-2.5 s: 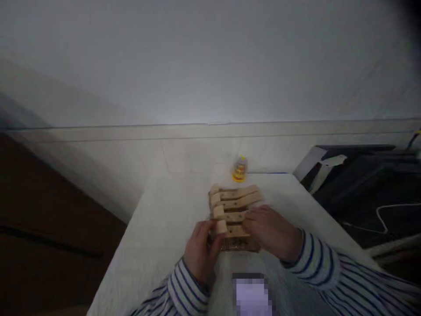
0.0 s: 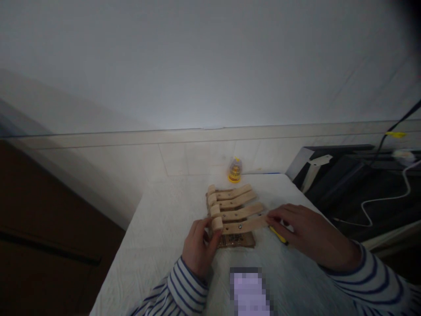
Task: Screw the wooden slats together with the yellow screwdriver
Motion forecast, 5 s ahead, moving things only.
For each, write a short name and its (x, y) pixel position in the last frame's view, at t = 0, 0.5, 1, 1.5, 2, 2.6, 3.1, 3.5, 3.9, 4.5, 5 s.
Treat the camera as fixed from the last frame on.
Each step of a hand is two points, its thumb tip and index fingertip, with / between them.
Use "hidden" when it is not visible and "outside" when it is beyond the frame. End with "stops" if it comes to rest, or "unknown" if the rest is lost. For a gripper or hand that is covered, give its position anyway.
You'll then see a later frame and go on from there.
yellow and black screwdriver: (279, 235) (279, 235) (282, 236) (281, 235) (280, 234) (282, 235) (282, 236) (282, 235) (282, 235) (282, 235) (291, 225)
left hand: (218, 231)/(213, 220) (221, 243)/(223, 239) (234, 246)/(237, 240) (238, 253)/(241, 237) (236, 251)/(237, 235) (234, 250)/(236, 236) (234, 250)/(236, 238) (235, 250)/(236, 237) stops
right hand: (270, 221)/(267, 222) (299, 239)/(292, 233) (287, 244)/(286, 239) (286, 244)/(284, 239) (286, 244)/(283, 236) (286, 243)/(284, 235) (283, 241)/(282, 234) (283, 241)/(281, 236) (284, 241)/(281, 237) (284, 240)/(281, 237) (297, 232)/(297, 227)

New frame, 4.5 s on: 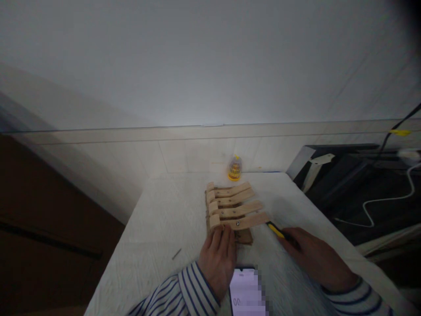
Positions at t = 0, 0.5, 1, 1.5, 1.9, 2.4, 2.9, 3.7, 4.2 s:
yellow and black screwdriver: (280, 233) (289, 223) (274, 215) (253, 206) (248, 207) (247, 206) (247, 207) (245, 208) (244, 210)
right hand: (281, 238)/(279, 235) (295, 230)/(295, 225) unknown

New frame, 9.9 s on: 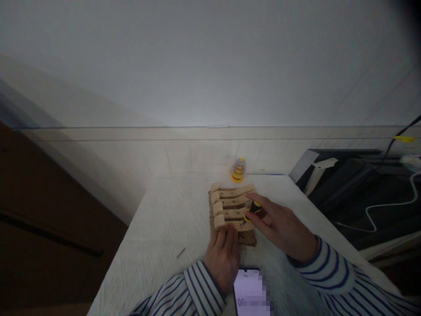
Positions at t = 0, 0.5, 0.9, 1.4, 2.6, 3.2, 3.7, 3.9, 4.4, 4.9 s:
left hand: (237, 245)/(237, 231) (237, 246)/(237, 231) (237, 247)/(237, 231) (237, 244)/(238, 230) (238, 245)/(239, 231) (237, 241)/(238, 230) (239, 238)/(240, 228) (240, 235)/(241, 225) (236, 236)/(239, 226) (235, 236)/(239, 226)

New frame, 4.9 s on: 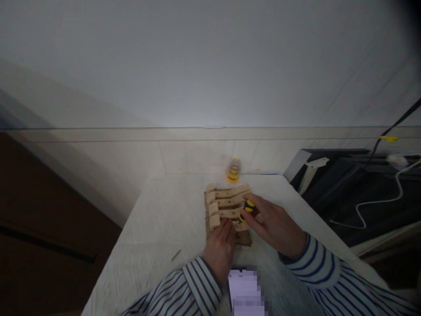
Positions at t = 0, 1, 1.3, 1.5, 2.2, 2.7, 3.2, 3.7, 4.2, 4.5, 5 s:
right hand: (245, 212)/(240, 199) (243, 212)/(238, 199) (244, 216)/(235, 197) (246, 217)/(235, 199) (246, 216)/(241, 197) (245, 216)/(242, 199) (247, 219)/(240, 200) stops

